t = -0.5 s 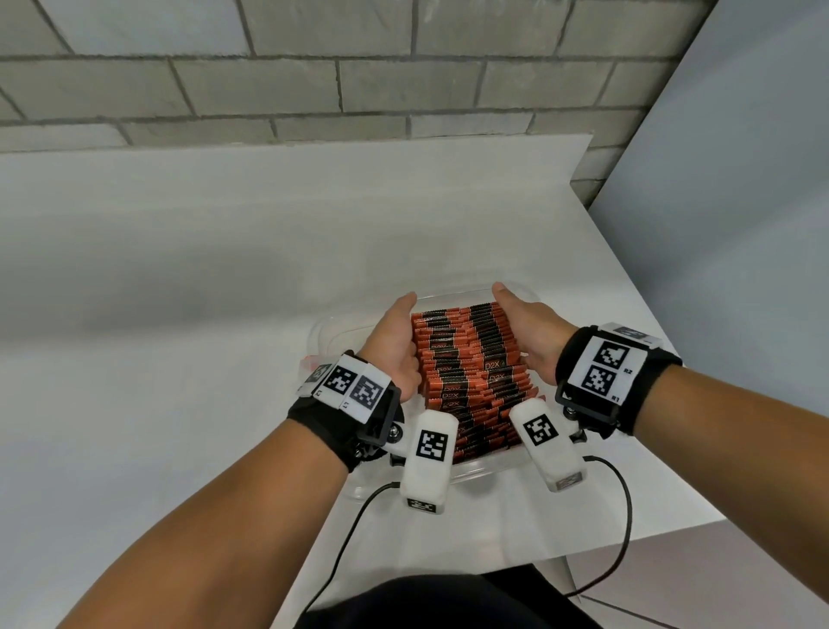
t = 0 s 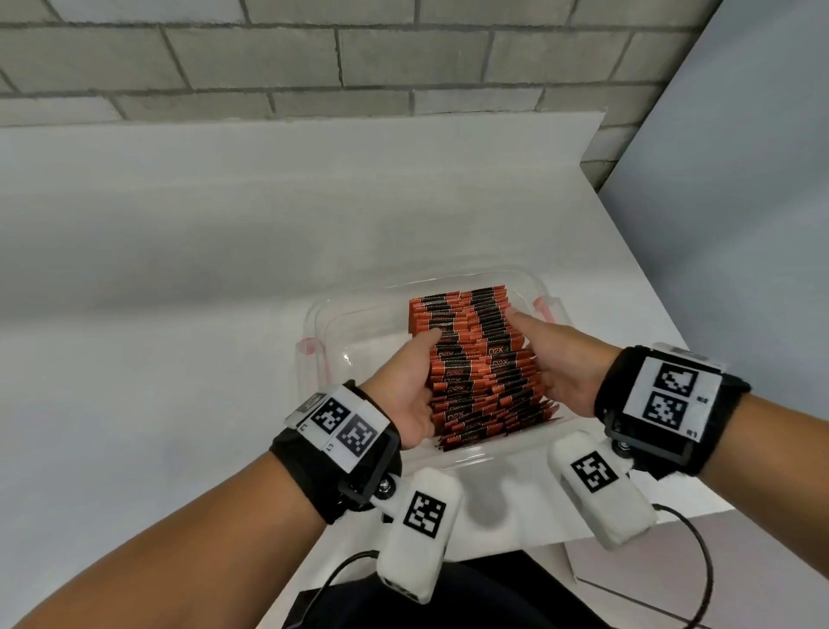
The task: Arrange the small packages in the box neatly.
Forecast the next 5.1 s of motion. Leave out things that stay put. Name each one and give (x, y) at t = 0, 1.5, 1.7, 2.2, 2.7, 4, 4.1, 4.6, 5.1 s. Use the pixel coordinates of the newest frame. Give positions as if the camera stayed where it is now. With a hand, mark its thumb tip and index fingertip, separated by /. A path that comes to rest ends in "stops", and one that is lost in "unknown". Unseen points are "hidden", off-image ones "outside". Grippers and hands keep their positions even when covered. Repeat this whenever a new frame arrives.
bunch of orange and black sachets: (477, 366) (482, 370) (483, 371) (483, 371) (483, 368) (488, 357) (488, 357) (466, 318) (416, 216)
clear plastic box with pink latches: (438, 370) (438, 370) (438, 370) (438, 370) (438, 370) (438, 370) (438, 370) (430, 322) (392, 224)
left hand: (452, 331)/(475, 368) (460, 344)/(486, 382) (455, 338)/(482, 371) (435, 328)/(465, 363) (435, 305)/(437, 344) (360, 288)/(383, 317) (309, 306)/(325, 320) (313, 380)/(302, 365) (298, 259)/(290, 260)
right hand: (501, 308)/(494, 337) (500, 328)/(487, 353) (509, 329)/(492, 356) (510, 315)/(494, 347) (516, 300)/(518, 307) (565, 337)/(568, 347) (587, 356)/(601, 351) (560, 363)/(554, 357) (492, 252)/(500, 233)

